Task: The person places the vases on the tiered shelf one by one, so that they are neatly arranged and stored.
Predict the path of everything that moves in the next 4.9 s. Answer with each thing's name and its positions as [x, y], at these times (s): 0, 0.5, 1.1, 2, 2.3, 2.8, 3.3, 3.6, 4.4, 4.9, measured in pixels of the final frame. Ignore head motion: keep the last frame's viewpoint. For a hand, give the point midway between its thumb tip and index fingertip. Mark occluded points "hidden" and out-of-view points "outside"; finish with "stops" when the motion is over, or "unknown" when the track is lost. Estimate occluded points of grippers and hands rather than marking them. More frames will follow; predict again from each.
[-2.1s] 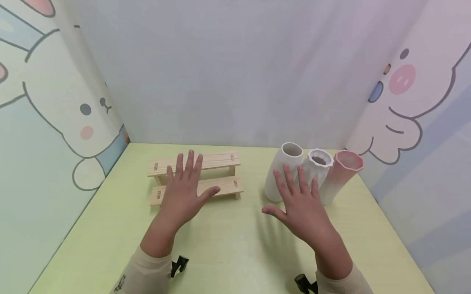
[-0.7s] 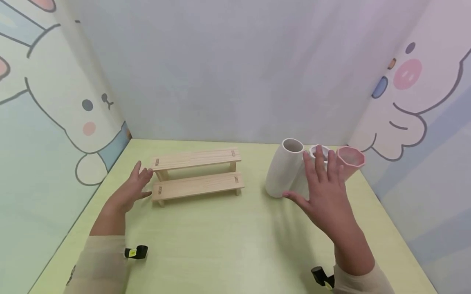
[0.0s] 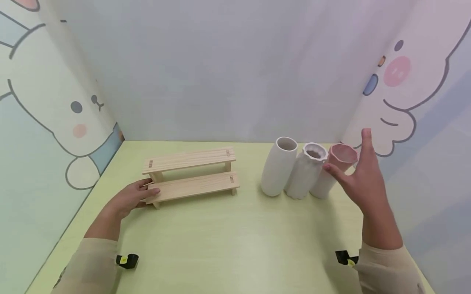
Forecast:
pink and white faceted vase: [332, 171] [332, 171] [332, 171] [331, 169] [330, 170] [334, 169] [338, 175] [338, 180] [326, 190] [312, 197]
right hand: [350, 149] [363, 144] [350, 146] [342, 150] [343, 149] [348, 147] [354, 152] [352, 157] [336, 169] [319, 174]

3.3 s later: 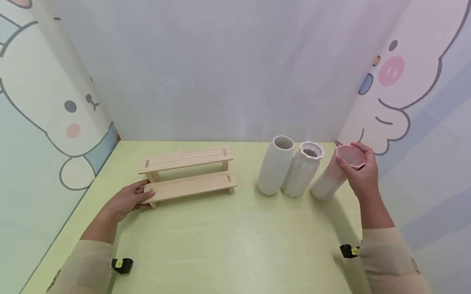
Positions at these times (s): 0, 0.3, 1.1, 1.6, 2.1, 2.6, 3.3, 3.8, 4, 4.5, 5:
pink and white faceted vase: [335, 173] [333, 178] [321, 187] [307, 192] [293, 197] [286, 197] [271, 195] [261, 192] [257, 188] [249, 180] [242, 173]
right hand: [349, 151] [348, 155] [332, 167] [316, 172] [300, 176] [291, 177] [273, 176] [262, 171] [257, 168] [246, 159] [238, 150]

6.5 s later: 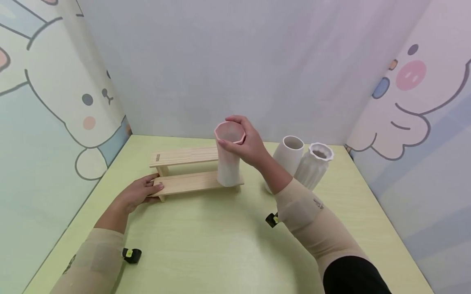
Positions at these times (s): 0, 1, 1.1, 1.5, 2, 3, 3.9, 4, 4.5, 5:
pink and white faceted vase: [229, 155] [209, 154] [206, 154] [200, 155] [192, 156] [177, 158] [173, 161] stops
right hand: [222, 130] [197, 129] [194, 130] [187, 131] [177, 132] [160, 135] [155, 137] stops

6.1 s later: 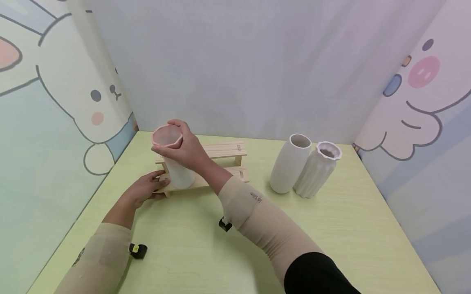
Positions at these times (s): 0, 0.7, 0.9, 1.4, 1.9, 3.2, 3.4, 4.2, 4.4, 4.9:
right hand: [158, 134] [188, 125] [198, 128] [219, 134] [233, 141] [262, 169] [273, 173] [310, 174] [322, 171] [347, 161]

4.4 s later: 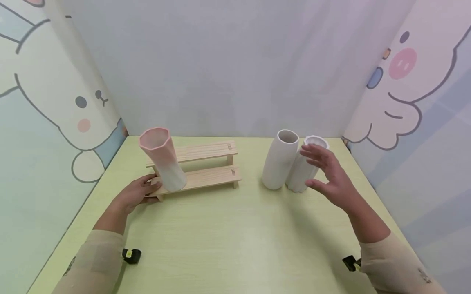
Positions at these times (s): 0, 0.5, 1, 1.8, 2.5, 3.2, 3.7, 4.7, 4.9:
right hand: [309, 165] [332, 154] [337, 146] [321, 141] [314, 140] stops

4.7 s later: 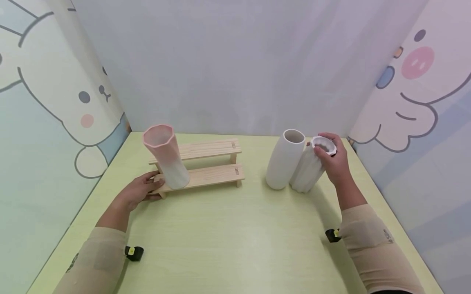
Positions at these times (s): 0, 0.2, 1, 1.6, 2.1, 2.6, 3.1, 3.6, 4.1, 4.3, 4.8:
ribbed white vase: [311, 165] [311, 165] [313, 169] [314, 179] [308, 185] [296, 190] [284, 189] [272, 184] [264, 176] [262, 171] [257, 162]
right hand: [320, 142] [321, 143] [322, 145] [321, 155] [315, 162] [300, 166] [286, 166] [271, 159] [262, 149] [261, 144] [254, 132]

